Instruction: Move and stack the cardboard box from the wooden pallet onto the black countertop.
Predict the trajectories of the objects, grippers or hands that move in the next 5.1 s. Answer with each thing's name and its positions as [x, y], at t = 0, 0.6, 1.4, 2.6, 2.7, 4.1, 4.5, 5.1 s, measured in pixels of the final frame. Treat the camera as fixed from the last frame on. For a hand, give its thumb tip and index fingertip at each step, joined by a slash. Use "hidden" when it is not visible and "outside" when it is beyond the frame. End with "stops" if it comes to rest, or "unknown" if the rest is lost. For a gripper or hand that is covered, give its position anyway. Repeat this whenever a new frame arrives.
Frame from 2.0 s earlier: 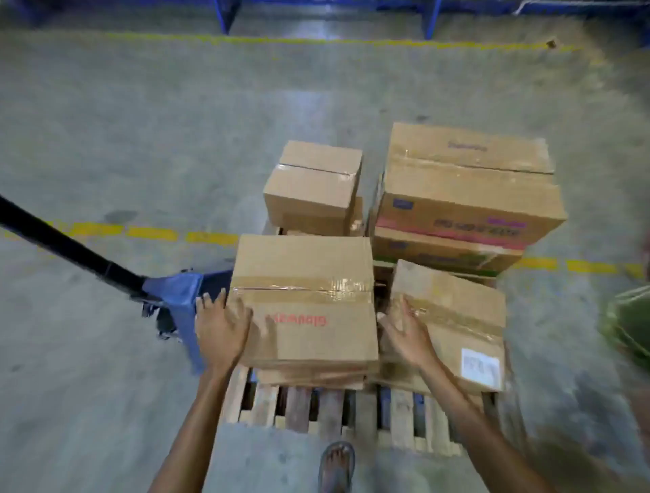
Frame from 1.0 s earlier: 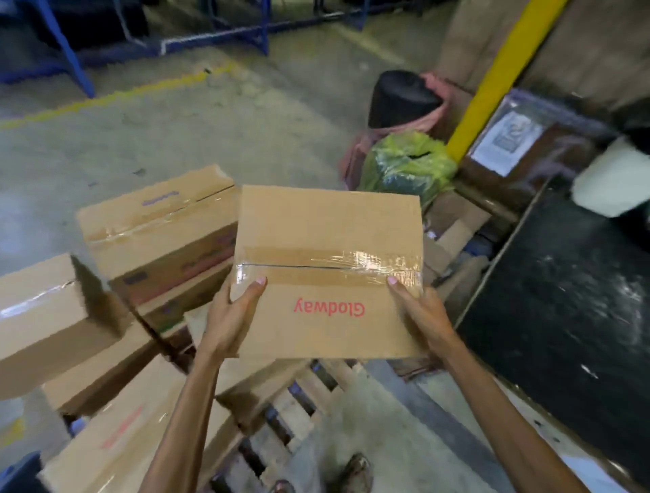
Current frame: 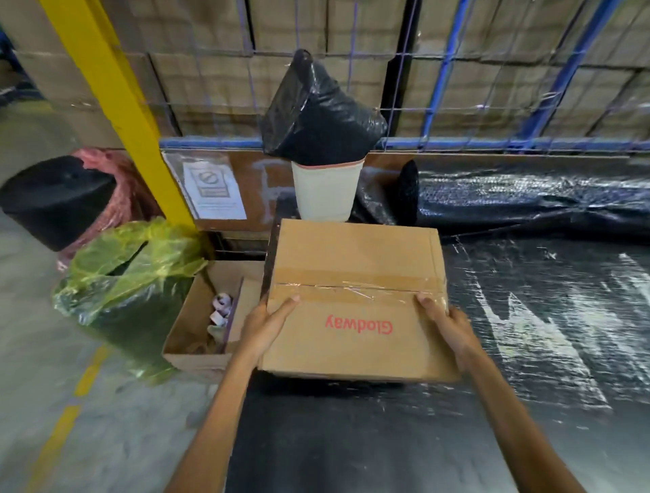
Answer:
red-printed lubrication cleaner box: [357, 300] [353, 285] hidden hidden hidden [348, 348] stops
red-printed lubrication cleaner box: hidden hidden hidden hidden hidden [367, 235] [365, 247] [374, 322]
left hand: [297, 292]/[291, 291] [292, 282]/[280, 273] unknown
right hand: [417, 295]/[424, 306] [403, 284]/[435, 270] outside unknown

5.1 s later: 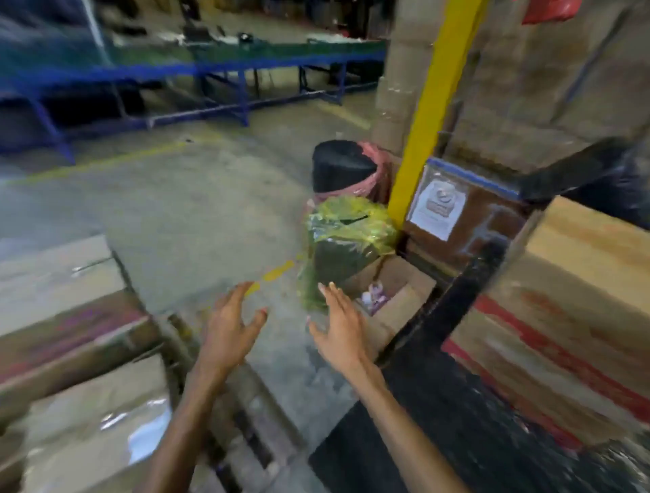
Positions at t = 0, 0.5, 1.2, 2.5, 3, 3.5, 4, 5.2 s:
red-printed lubrication cleaner box: hidden outside outside outside [466, 176] outside outside hidden
left hand: [266, 314]/[253, 293] outside outside outside [380, 89]/[337, 135] outside/[620, 105] outside/[607, 139] outside
right hand: [308, 318]/[321, 292] outside outside outside/[80, 338] [632, 114]/[640, 171] outside outside [96, 385]/[115, 364]

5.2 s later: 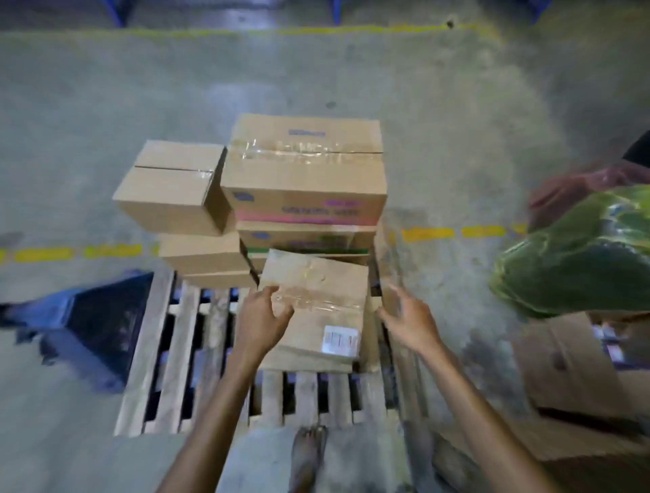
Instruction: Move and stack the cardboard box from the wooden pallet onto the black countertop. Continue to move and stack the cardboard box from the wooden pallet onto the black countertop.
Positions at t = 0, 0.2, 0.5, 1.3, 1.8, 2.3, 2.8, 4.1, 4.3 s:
yellow-printed box with white label: [315, 303] [315, 303] [317, 312] [549, 372] outside hidden hidden hidden hidden
left hand: [292, 306]/[277, 290] [271, 310]/[250, 301] [270, 288]/[249, 293] [487, 320]/[459, 314] unknown
right hand: [376, 307]/[388, 288] [344, 316]/[365, 303] [335, 304]/[347, 308] outside unknown

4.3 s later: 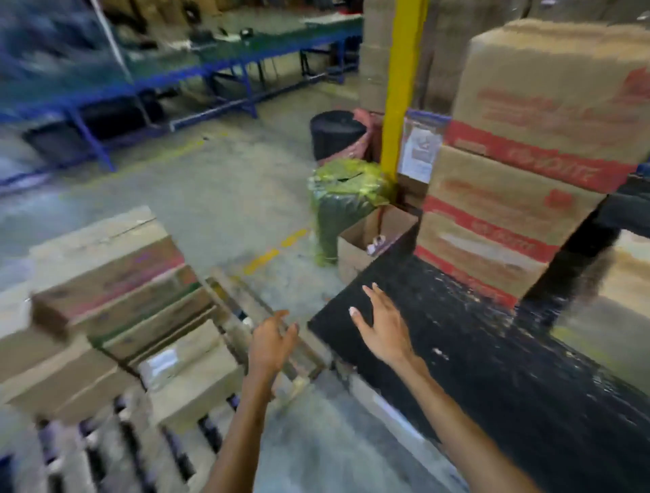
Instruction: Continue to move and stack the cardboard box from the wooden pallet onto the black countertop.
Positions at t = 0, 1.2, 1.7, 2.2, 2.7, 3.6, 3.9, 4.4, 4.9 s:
yellow-printed box with white label: [191, 373] [180, 367] [173, 372] [142, 308] [288, 305] outside outside outside outside
left hand: [295, 327]/[287, 316] [146, 396]/[133, 405] [136, 386]/[138, 394] [66, 307]/[78, 326] [204, 239]/[219, 265] outside outside outside outside
right hand: [351, 306]/[364, 287] [203, 346]/[219, 341] [188, 348]/[199, 353] [164, 286]/[175, 295] [331, 280]/[364, 315] outside outside outside outside

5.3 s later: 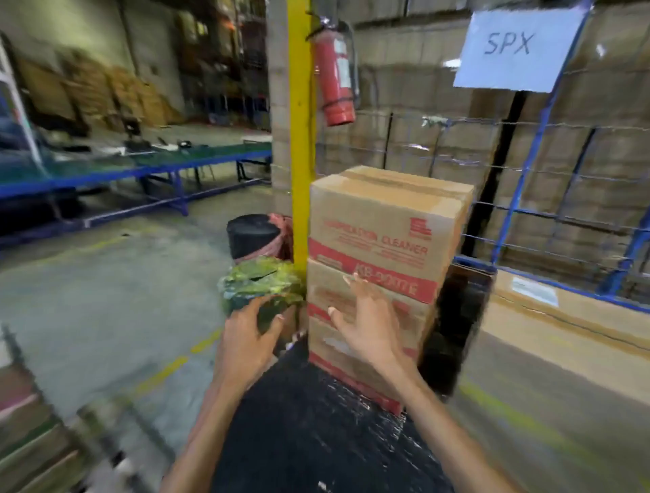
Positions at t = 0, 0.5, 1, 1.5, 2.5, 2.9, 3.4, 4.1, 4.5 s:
small plain cardboard box: outside outside outside outside outside outside [15, 464] [310, 422] [316, 433]
left hand: [278, 317]/[271, 298] outside outside outside outside outside outside [277, 382]/[269, 392] [236, 388]/[232, 371]
right hand: [331, 307]/[346, 277] outside outside outside outside outside outside/[59, 478] [340, 426]/[357, 436] [282, 408]/[320, 388]

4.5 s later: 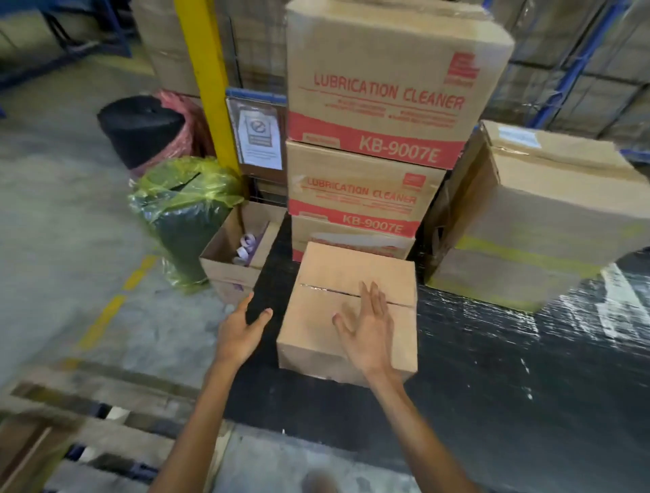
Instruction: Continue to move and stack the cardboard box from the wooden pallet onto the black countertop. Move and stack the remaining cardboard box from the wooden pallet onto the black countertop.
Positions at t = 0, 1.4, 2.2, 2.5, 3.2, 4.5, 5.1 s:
small plain cardboard box: outside outside outside outside outside [354, 281] hidden
left hand: [269, 309]/[250, 294] outside outside unknown
right hand: [336, 312]/[365, 281] outside outside outside outside [349, 249]/[392, 214] outside

